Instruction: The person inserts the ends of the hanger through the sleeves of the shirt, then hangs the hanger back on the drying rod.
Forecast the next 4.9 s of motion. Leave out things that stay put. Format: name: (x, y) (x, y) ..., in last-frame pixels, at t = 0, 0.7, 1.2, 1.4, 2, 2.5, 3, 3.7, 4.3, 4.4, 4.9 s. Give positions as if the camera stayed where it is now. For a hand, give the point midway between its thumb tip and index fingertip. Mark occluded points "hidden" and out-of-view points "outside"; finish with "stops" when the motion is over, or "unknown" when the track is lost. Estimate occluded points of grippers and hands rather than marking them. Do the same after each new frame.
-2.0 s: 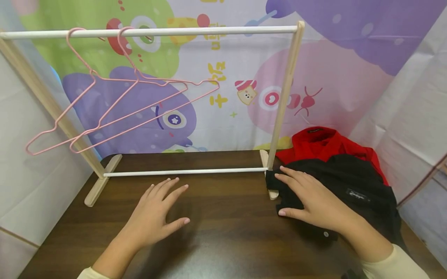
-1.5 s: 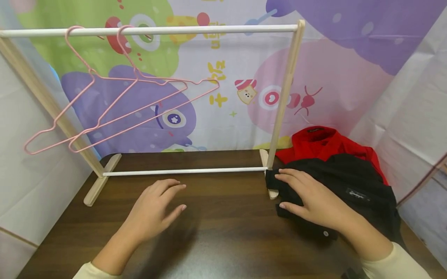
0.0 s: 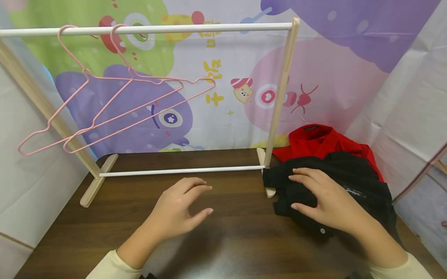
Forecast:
black shirt: (337, 195) (337, 195) (337, 195) (337, 195) (337, 195) (337, 195) (343, 204) (335, 203) (328, 212) (325, 214) (312, 218)
left hand: (210, 196) (235, 199) (250, 204) (256, 205) (280, 204) (298, 201) (312, 206) (301, 211) (292, 218) (290, 220) (280, 225)
right hand: (286, 189) (300, 191) (316, 193) (323, 193) (343, 193) (354, 187) (348, 191) (349, 202) (347, 212) (345, 213) (335, 219)

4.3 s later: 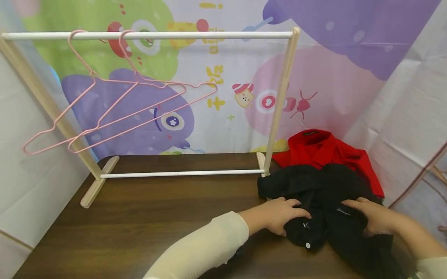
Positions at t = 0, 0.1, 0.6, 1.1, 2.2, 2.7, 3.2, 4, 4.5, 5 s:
black shirt: (327, 211) (325, 212) (313, 216) (301, 218) (285, 218) (280, 218) (269, 218) (249, 219) (236, 217) (222, 211)
left hand: (291, 222) (289, 223) (280, 228) (268, 233) (250, 236) (242, 237) (232, 240) (212, 243) (202, 243) (195, 237)
right hand: (345, 216) (343, 216) (333, 222) (322, 225) (304, 228) (297, 230) (285, 234) (263, 235) (248, 232) (234, 223)

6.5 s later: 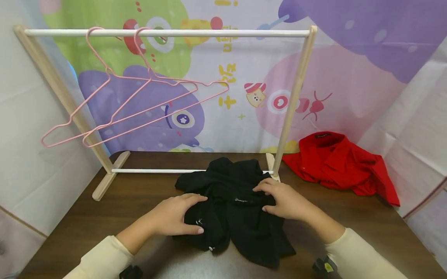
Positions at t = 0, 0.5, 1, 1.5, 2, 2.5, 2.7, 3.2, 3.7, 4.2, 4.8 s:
black shirt: (235, 208) (235, 208) (234, 207) (235, 197) (231, 191) (232, 194) (230, 195) (229, 195) stops
left hand: (204, 209) (207, 194) (201, 190) (197, 168) (196, 161) (200, 166) (200, 168) (194, 167) (180, 165) (150, 155) (105, 136)
right hand: (255, 196) (262, 203) (269, 198) (274, 165) (262, 161) (261, 165) (261, 163) (261, 164) (262, 166) stops

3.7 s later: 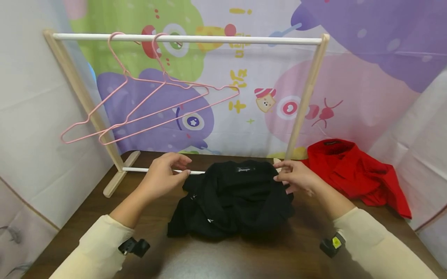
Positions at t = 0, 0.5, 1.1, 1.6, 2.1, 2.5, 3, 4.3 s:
pink wire hanger: (133, 98) (133, 98) (133, 98) (133, 98) (133, 98) (133, 99) (131, 96) (107, 98)
left hand: (189, 166) (162, 155) (121, 135) (101, 117) (103, 108) (103, 111) (101, 107) (72, 109)

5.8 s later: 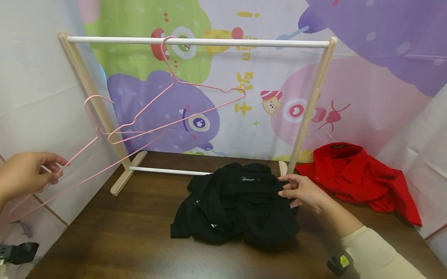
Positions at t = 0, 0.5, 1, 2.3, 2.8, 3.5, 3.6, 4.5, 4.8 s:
pink wire hanger: (98, 157) (95, 169) (109, 171) (163, 169) (189, 173) (207, 180) (209, 180) (232, 184) (239, 178)
left hand: (69, 168) (66, 182) (73, 186) (127, 177) (150, 176) (167, 178) (170, 180) (193, 186) (200, 182)
right hand: (274, 184) (274, 185) (274, 184) (276, 184) (277, 182) (279, 176) (279, 174) (274, 161) (269, 160)

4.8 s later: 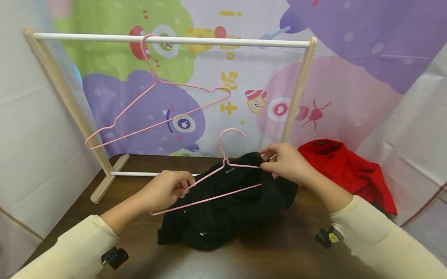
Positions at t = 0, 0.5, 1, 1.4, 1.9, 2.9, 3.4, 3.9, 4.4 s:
black shirt: (229, 201) (231, 200) (236, 199) (239, 200) (240, 201) (243, 202) (244, 203) stops
pink wire hanger: (226, 179) (237, 173) (240, 173) (245, 175) (246, 175) (251, 176) (251, 175) (256, 172) (257, 173)
left hand: (186, 185) (198, 181) (201, 180) (205, 183) (208, 183) (215, 186) (201, 175) (194, 194) (206, 195)
right hand: (256, 160) (247, 159) (257, 154) (249, 161) (249, 160) (253, 163) (253, 163) (258, 161) (261, 160)

